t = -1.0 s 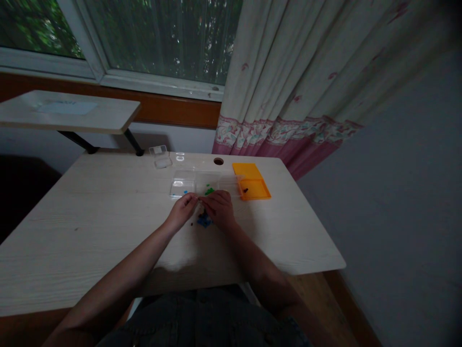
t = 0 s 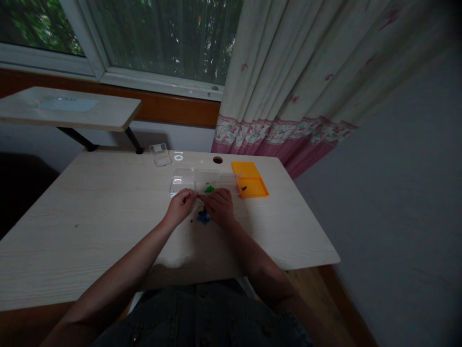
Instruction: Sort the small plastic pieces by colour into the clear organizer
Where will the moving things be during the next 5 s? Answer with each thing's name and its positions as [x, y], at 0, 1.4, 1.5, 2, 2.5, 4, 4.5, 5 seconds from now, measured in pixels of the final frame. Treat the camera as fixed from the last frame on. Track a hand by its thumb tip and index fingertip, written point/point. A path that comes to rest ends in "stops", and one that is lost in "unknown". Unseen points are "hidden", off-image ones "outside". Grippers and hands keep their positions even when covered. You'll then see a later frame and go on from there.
left hand: [197, 194]/[197, 200] [196, 195]/[199, 198] [196, 196]/[199, 199] [198, 197]/[200, 200] [202, 207]/[203, 204] [201, 206]/[202, 206] [201, 201]/[199, 202] [198, 195]/[198, 198]
right hand: [204, 201]/[199, 197] [219, 187]/[219, 186] [219, 188]/[218, 187] [217, 190]/[217, 190] [217, 190]/[216, 189] [218, 188]/[216, 187] [217, 188]/[216, 187] [214, 191]/[211, 189]

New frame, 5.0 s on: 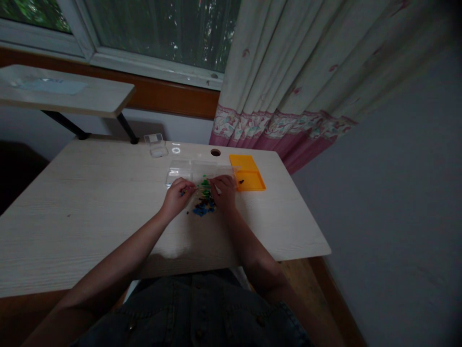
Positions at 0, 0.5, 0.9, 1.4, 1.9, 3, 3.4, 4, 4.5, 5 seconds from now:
small green plastic piece: [196, 187] [196, 186] [197, 187] [196, 188] [209, 180] hidden hidden hidden hidden hidden
left hand: [195, 187]/[194, 190] [193, 185]/[193, 191] [195, 186]/[195, 193] [193, 186]/[193, 191] [190, 184]/[194, 187] [197, 197]/[201, 193] stops
right hand: [211, 183]/[208, 182] [204, 188]/[200, 181] [203, 189]/[197, 184] [201, 190]/[198, 190] [212, 183]/[210, 181] [216, 180]/[215, 179] stops

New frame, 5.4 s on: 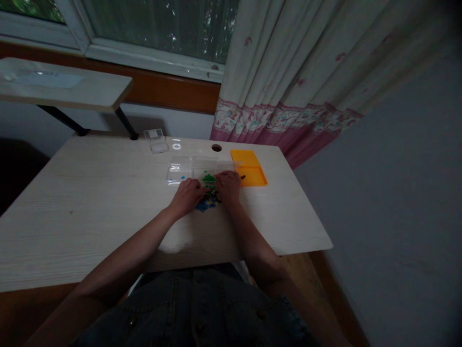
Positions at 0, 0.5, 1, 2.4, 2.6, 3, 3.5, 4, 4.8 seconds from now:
small green plastic piece: hidden hidden hidden [198, 181] [199, 180] [199, 182] [199, 182] [209, 177] [214, 173]
left hand: [202, 195]/[210, 190] [201, 195]/[206, 191] [201, 197]/[203, 192] [197, 182]/[198, 182] [198, 183]/[199, 184] [198, 184]/[200, 185] [198, 184]/[199, 185] stops
right hand: [216, 178]/[215, 177] [216, 177]/[215, 177] [216, 178]/[215, 177] [204, 185]/[203, 179] [204, 185]/[202, 180] [204, 186]/[201, 182] [204, 186]/[202, 183] [211, 180]/[209, 179] [217, 176]/[215, 174]

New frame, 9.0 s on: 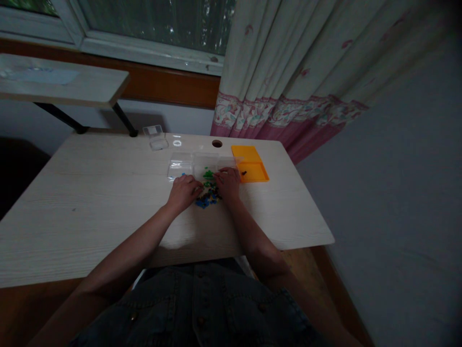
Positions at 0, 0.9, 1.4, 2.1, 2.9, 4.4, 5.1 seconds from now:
left hand: [201, 190]/[202, 187] [197, 188]/[201, 185] [200, 192]/[201, 188] [200, 190]/[200, 189] [199, 187]/[198, 187] [198, 184]/[198, 184] [196, 181]/[196, 183]
right hand: [216, 175]/[215, 175] [216, 174]/[215, 174] [217, 174]/[215, 174] [217, 174]/[215, 174] [217, 174]/[215, 174] [215, 174]/[214, 173] [205, 182]/[202, 177]

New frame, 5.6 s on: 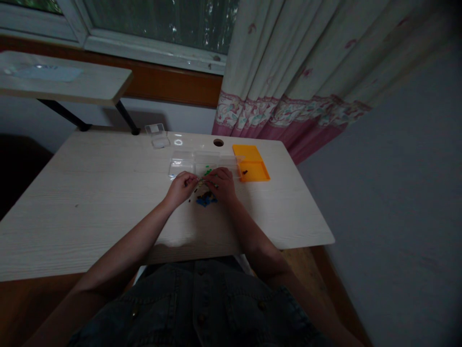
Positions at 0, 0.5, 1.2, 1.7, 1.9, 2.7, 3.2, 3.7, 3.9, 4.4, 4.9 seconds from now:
small green plastic piece: [200, 178] [202, 178] [217, 169] [218, 169] hidden hidden hidden hidden hidden hidden hidden
left hand: [198, 180]/[197, 183] [196, 178]/[198, 181] [196, 177]/[199, 180] [196, 178]/[200, 180] [196, 178]/[200, 181] [197, 179]/[200, 181] [200, 184]/[203, 181] [202, 188]/[209, 183] [202, 188]/[207, 184] [202, 188]/[202, 187] [200, 182]/[199, 183]
right hand: [205, 182]/[203, 179] [206, 180]/[205, 179] [219, 171]/[218, 170] [222, 170]/[221, 170] [222, 171]/[221, 171] [220, 173]/[219, 173] [218, 173]/[218, 173] [219, 173]/[218, 172] [219, 173]/[218, 172] [219, 172]/[218, 172] [212, 176]/[211, 174]

